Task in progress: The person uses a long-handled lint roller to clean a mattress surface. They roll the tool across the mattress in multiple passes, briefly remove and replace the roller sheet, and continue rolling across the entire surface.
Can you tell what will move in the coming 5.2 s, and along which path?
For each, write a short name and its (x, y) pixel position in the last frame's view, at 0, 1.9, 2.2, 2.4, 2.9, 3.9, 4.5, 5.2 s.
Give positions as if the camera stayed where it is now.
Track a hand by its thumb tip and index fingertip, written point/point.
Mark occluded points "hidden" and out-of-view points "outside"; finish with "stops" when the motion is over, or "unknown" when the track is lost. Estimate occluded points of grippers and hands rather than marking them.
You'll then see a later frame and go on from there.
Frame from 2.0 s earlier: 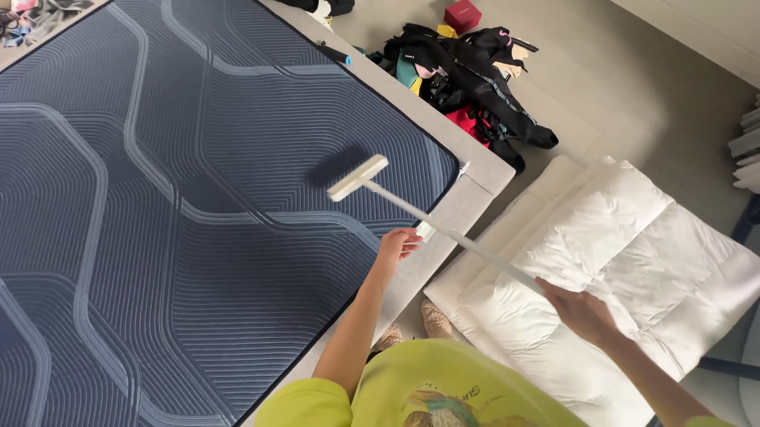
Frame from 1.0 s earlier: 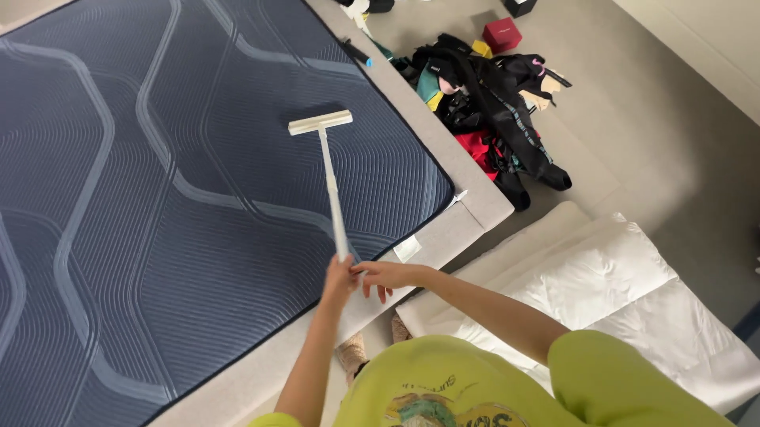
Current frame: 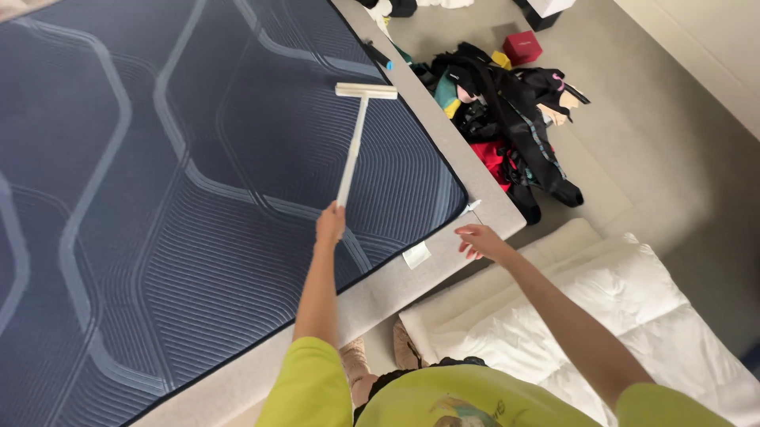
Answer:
white long-handled lint roller: (366, 91) (399, 83) (292, 96) (283, 111) (264, 155) (212, 178) (206, 164) (238, 173)
left hand: (341, 208)/(335, 204) (224, 362)/(240, 353) (268, 156)/(263, 137) (286, 138)/(301, 153) (274, 176)/(289, 217) (246, 184)/(255, 229) (241, 182)/(247, 200) (256, 192)/(259, 201)
right hand: (461, 235)/(457, 231) (344, 172)/(342, 171) (278, 224)/(278, 221) (290, 231)/(290, 218) (361, 182)/(373, 136) (380, 217)/(359, 188) (380, 211)/(363, 183) (382, 195)/(364, 185)

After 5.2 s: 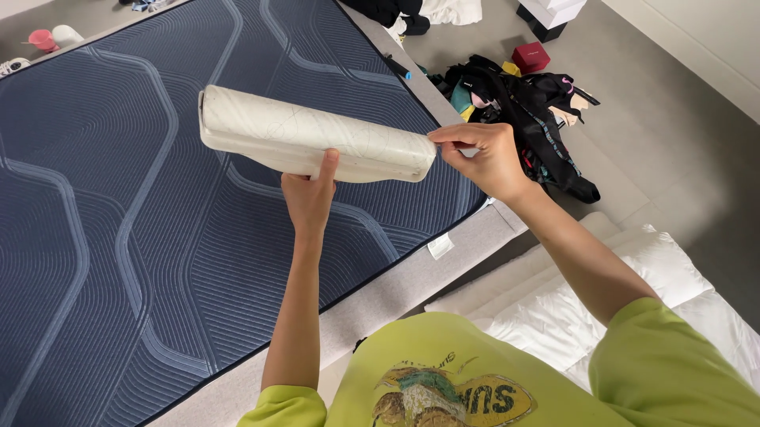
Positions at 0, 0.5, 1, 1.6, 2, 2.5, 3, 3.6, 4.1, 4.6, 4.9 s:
white long-handled lint roller: (318, 138) (313, 140) (324, 154) (336, 165) (338, 178) (333, 182) (342, 188) (353, 189) (354, 182) (352, 197) (362, 201)
white adhesive lint roller sheet: hidden hidden (426, 143) (426, 161) (414, 154) (416, 157) (432, 160) (400, 166) (396, 144) (372, 130) (351, 118)
left hand: (334, 152)/(331, 164) (337, 151)/(329, 164) (340, 167)/(334, 179) (346, 181)/(345, 191) (350, 192)/(348, 210) (345, 193)/(339, 202) (355, 200)/(346, 209) (364, 206)/(351, 207) (361, 198)/(353, 216) (359, 205)/(354, 210) (368, 210)/(361, 215)
right hand: (442, 142)/(430, 132) (427, 154)/(431, 145) (434, 140)/(441, 137) (423, 156)/(417, 153) (447, 121)/(447, 126) (453, 107)/(456, 95) (371, 164)/(380, 174) (389, 144)/(399, 155) (400, 115)/(407, 125) (407, 93)/(409, 103) (366, 98)/(362, 80)

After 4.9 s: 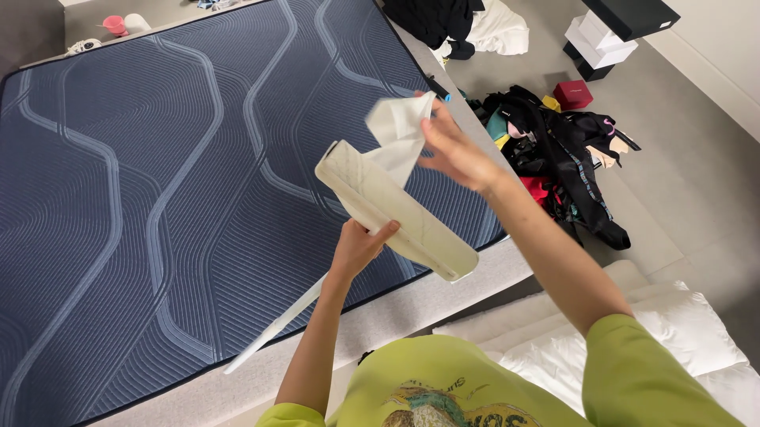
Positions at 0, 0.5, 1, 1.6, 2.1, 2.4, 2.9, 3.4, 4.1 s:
white long-handled lint roller: (394, 213) (395, 214) (394, 215) (405, 213) (414, 227) (413, 228) (415, 228) (419, 238) (388, 218)
white adhesive lint roller sheet: (400, 133) (397, 156) (399, 167) (410, 155) (412, 135) (401, 156) (391, 168) (412, 172) (473, 148)
left hand: (399, 223)/(391, 227) (401, 225)/(390, 226) (404, 225)/(389, 221) (405, 227)/(393, 228) (415, 236)/(402, 240) (422, 242)/(403, 238) (421, 240)/(403, 244) (426, 250)/(408, 246) (400, 232)/(383, 233)
right hand: (420, 116)/(414, 98) (405, 143)/(391, 136) (397, 179)/(378, 167) (417, 136)/(412, 151) (434, 110)/(421, 113) (383, 141)/(371, 138) (376, 179)/(373, 157) (403, 136)/(382, 157) (472, 116)/(476, 145)

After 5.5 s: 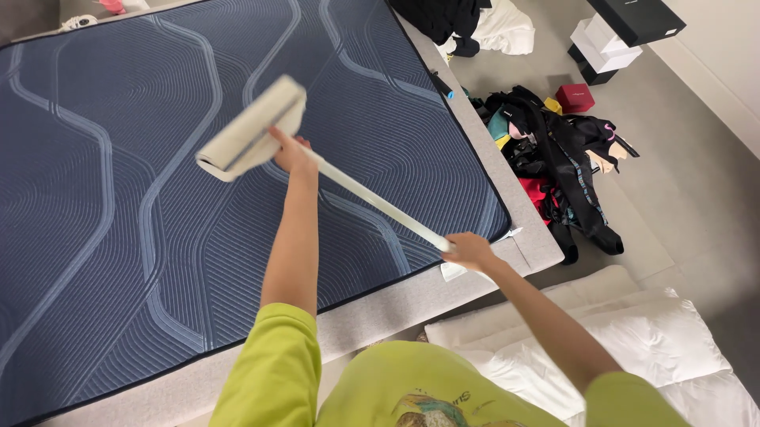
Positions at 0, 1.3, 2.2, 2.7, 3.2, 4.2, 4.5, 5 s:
white long-handled lint roller: (254, 129) (359, 166) (312, 90) (372, 166) (347, 135) (401, 189) (354, 136) (358, 127)
left hand: (277, 124)/(294, 135) (431, 230)/(410, 227) (340, 191)/(342, 191) (392, 195)/(399, 194) (380, 205)/(386, 203) (362, 216)/(368, 218) (355, 226)/(361, 225) (342, 237)/(348, 235)
right hand: (438, 257)/(445, 252) (440, 271)/(439, 251) (370, 175)/(368, 161) (565, 285)/(551, 263) (477, 253)/(476, 236) (647, 277)/(641, 277) (482, 243)/(490, 234) (466, 240)/(460, 214)

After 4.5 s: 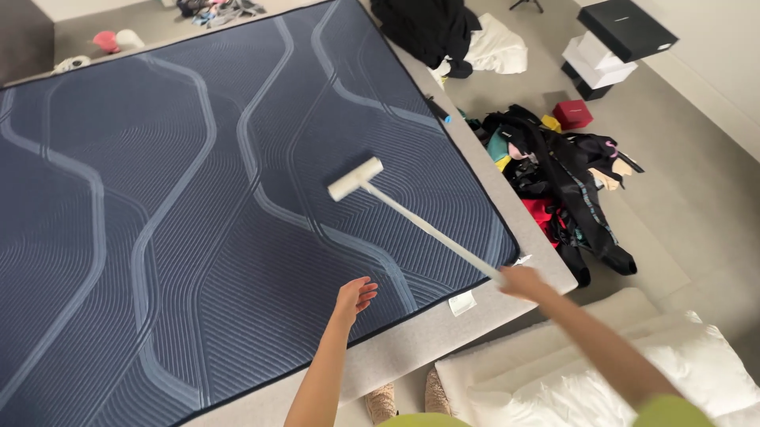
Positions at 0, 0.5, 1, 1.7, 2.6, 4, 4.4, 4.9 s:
white long-handled lint roller: (356, 179) (361, 175) (414, 237) (384, 100) (456, 184) (470, 181) (425, 114) (429, 143)
left hand: (362, 282)/(368, 278) (348, 292)/(355, 288) (403, 276)/(412, 276) (359, 258)/(367, 255) (462, 232)/(465, 235) (457, 243)/(462, 244) (397, 251)/(403, 249) (401, 257)/(409, 255)
right hand: (500, 289)/(507, 278) (484, 294)/(476, 264) outside/(560, 400) (442, 176)/(441, 163) (607, 341)/(594, 309) (639, 346)/(621, 317) (509, 204)/(505, 186) (536, 283)/(533, 262)

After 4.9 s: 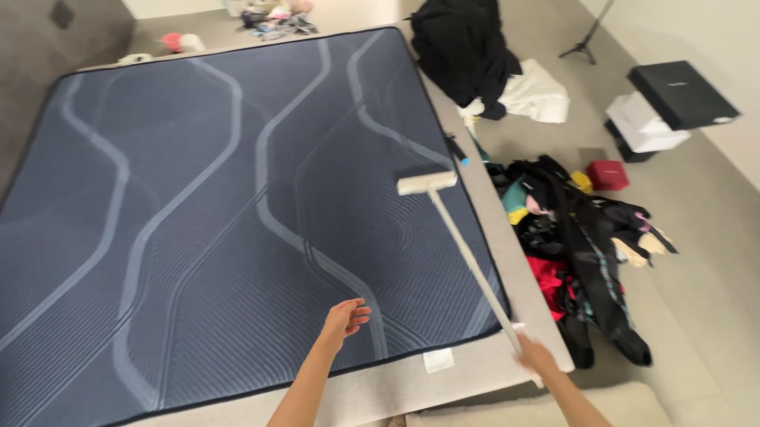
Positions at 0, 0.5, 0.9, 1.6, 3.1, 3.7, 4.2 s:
white long-handled lint roller: (427, 184) (460, 257) (410, 167) hidden (319, 255) (173, 205) (234, 280)
left hand: (353, 304)/(365, 302) (413, 300)/(420, 301) (384, 290)/(394, 290) (393, 286)/(402, 285) (295, 319)/(308, 315) (210, 343)/(224, 335) (236, 332)/(250, 326)
right hand: (513, 355)/(516, 331) outside (490, 289)/(497, 286) unknown

